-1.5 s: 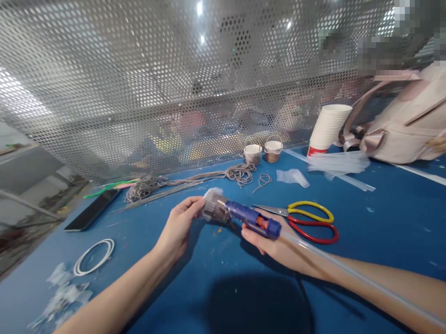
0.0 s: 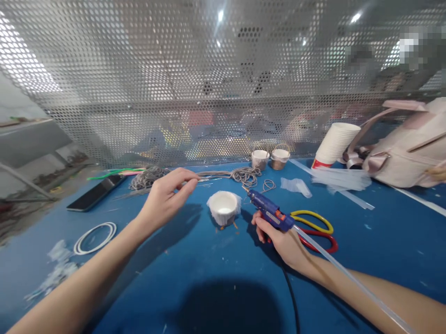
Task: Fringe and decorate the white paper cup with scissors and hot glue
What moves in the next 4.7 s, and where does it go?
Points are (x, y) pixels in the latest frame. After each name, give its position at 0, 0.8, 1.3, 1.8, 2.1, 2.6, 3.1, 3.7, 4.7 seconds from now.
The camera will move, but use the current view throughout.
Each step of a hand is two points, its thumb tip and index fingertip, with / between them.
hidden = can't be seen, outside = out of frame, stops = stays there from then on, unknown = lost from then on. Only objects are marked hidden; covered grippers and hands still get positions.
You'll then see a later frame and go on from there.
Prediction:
small paper cup wrapped in sheer ribbon: (224, 208) (214, 203) (214, 203) (216, 200) (218, 199) (218, 197) (217, 196) (231, 207) (236, 204)
blue hot glue gun: (270, 211) (271, 214) (269, 214) (263, 214) (255, 217) (252, 221) (251, 229) (254, 234) (257, 237)
left hand: (196, 182)/(201, 186) (219, 211)/(222, 217) (213, 198)/(217, 204) (210, 195)/(214, 198) (213, 204)/(218, 207) (215, 204)/(216, 205) (214, 201)/(212, 205) (220, 199)/(219, 209) (223, 204)/(226, 208)
right hand: (254, 215)/(255, 223) (256, 221)/(257, 226) (255, 221)/(256, 226) (251, 223)/(252, 226) (246, 227)/(249, 227) (246, 233)/(248, 229) (247, 242)/(249, 239) (252, 245)/(252, 242) (254, 247)/(254, 246)

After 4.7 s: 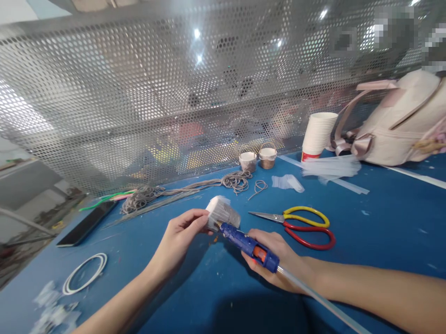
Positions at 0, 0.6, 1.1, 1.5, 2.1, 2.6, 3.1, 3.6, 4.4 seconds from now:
small paper cup wrapped in sheer ribbon: (223, 214) (224, 214) (223, 213) (222, 213) (223, 213) (222, 212) (218, 213) (216, 219) (217, 225)
blue hot glue gun: (249, 246) (248, 249) (248, 251) (249, 250) (249, 251) (248, 251) (256, 254) (258, 253) (257, 235)
left hand: (209, 217)/(214, 220) (209, 219)/(214, 222) (209, 220)/(214, 222) (209, 220)/(214, 223) (208, 220)/(212, 222) (208, 219)/(212, 221) (207, 215)/(208, 219) (205, 219)/(204, 221) (216, 233)/(211, 229)
right hand: (247, 258)/(247, 256) (247, 261)/(248, 260) (247, 261)/(249, 261) (249, 261)/(250, 260) (249, 262)/(249, 261) (250, 260)/(250, 260) (254, 266)/(253, 263) (253, 265)/(254, 262) (247, 244)/(250, 246)

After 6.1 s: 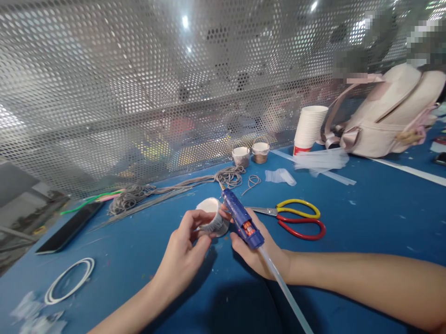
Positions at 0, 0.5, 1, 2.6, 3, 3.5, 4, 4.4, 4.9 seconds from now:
small paper cup wrapped in sheer ribbon: (213, 217) (214, 217) (216, 218) (224, 219) (229, 217) (222, 216) (221, 217) (221, 224) (221, 233)
blue hot glue gun: (242, 218) (244, 216) (249, 210) (265, 208) (262, 207) (258, 210) (256, 214) (257, 228) (257, 254)
left hand: (209, 232)/(211, 220) (212, 231)/(210, 218) (212, 230)/(213, 220) (164, 221)/(158, 236) (222, 220)/(218, 217) (199, 228)/(204, 219) (211, 225)/(211, 220) (204, 213)/(202, 211) (204, 226)/(210, 221)
right hand: (231, 236)/(226, 212) (233, 236)/(228, 214) (238, 232)/(232, 215) (260, 230)/(257, 221) (259, 229)/(258, 219) (256, 232)/(254, 223) (255, 237)/(251, 226) (261, 252)/(258, 241) (262, 265)/(260, 261)

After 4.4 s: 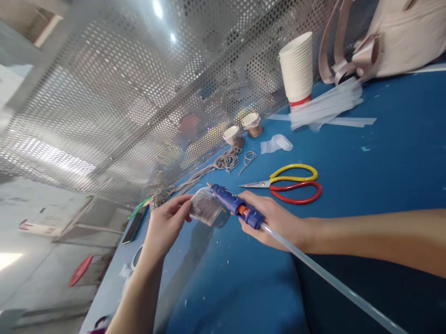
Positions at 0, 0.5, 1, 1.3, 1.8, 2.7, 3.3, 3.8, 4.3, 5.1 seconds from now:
blue hot glue gun: (236, 206) (240, 227) (240, 227) (235, 237) (230, 231) (230, 233) (232, 238) (231, 237) (232, 238) (238, 228)
left hand: (192, 203)/(196, 200) (195, 212)/(203, 207) (201, 215)/(202, 213) (199, 213)/(202, 212) (199, 215)/(201, 216) (200, 221)/(200, 224) (196, 222)/(201, 222) (198, 218)/(202, 217) (198, 218)/(203, 216) (203, 220)/(203, 218)
right hand: (242, 225)/(237, 217) (245, 236)/(243, 232) (244, 237)/(242, 233) (243, 243)/(238, 237) (236, 239)/(234, 233) (239, 244)/(243, 243) (241, 247)/(246, 247) (243, 248)/(246, 248) (245, 249)/(247, 249) (246, 247)/(251, 242)

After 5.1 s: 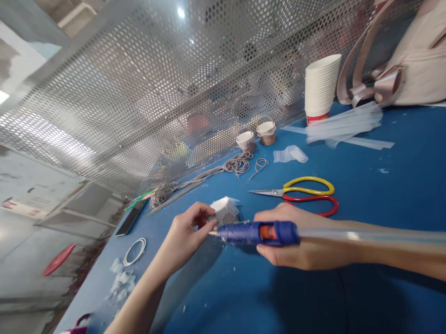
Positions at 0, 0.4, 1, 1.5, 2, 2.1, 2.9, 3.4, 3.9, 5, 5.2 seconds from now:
small paper cup wrapped in sheer ribbon: (224, 214) (227, 220) (224, 220) (228, 223) (231, 224) (230, 224) (233, 220) (232, 216) stops
blue hot glue gun: (256, 233) (258, 207) (259, 203) (257, 203) (256, 201) (257, 202) (258, 198) (258, 199) (256, 200) (258, 200) (260, 199)
left hand: (214, 220)/(214, 218) (215, 222)/(219, 226) (209, 232)/(222, 230) (214, 239)/(233, 238) (226, 246)/(236, 239) (226, 250)/(235, 241) (243, 276)/(244, 240) (244, 298)/(250, 259) (227, 274)/(234, 245) (218, 244)/(229, 231) (221, 222)/(227, 213)
right hand: (264, 254)/(271, 248) (258, 224)/(276, 228) (253, 221)/(271, 233) (254, 222)/(268, 234) (254, 221)/(269, 234) (254, 221)/(269, 233) (254, 218)/(267, 227) stops

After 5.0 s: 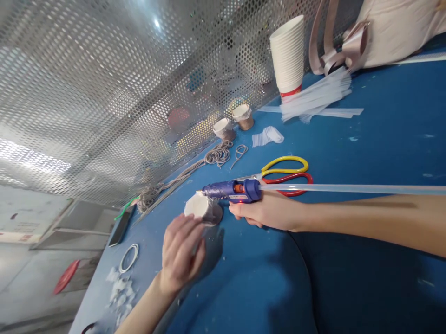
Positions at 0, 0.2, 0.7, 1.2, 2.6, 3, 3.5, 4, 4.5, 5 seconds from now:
small paper cup wrapped in sheer ribbon: (203, 210) (204, 210) (196, 226) (199, 225) (200, 225) (202, 224) (201, 223) (198, 223) (193, 223) (205, 220)
blue hot glue gun: (232, 190) (234, 189) (232, 215) (235, 237) (232, 238) (233, 243) (233, 243) (232, 241) (240, 234) (222, 202)
left hand: (200, 239)/(209, 226) (200, 218)/(205, 208) (175, 218)/(179, 213) (182, 225)/(185, 217) (186, 230)/(187, 222) (187, 231)/(189, 223) (185, 233)/(188, 224) (183, 233)/(186, 225) (177, 231)/(176, 223) (201, 238)/(195, 226)
right hand: (229, 210)/(242, 219) (230, 209)/(242, 218) (237, 232)/(241, 228) (243, 249)/(239, 245) (238, 246)/(241, 245) (243, 251)/(243, 249) (241, 249)/(242, 248) (240, 250)/(242, 248) (238, 247)/(243, 243) (212, 228)/(221, 211)

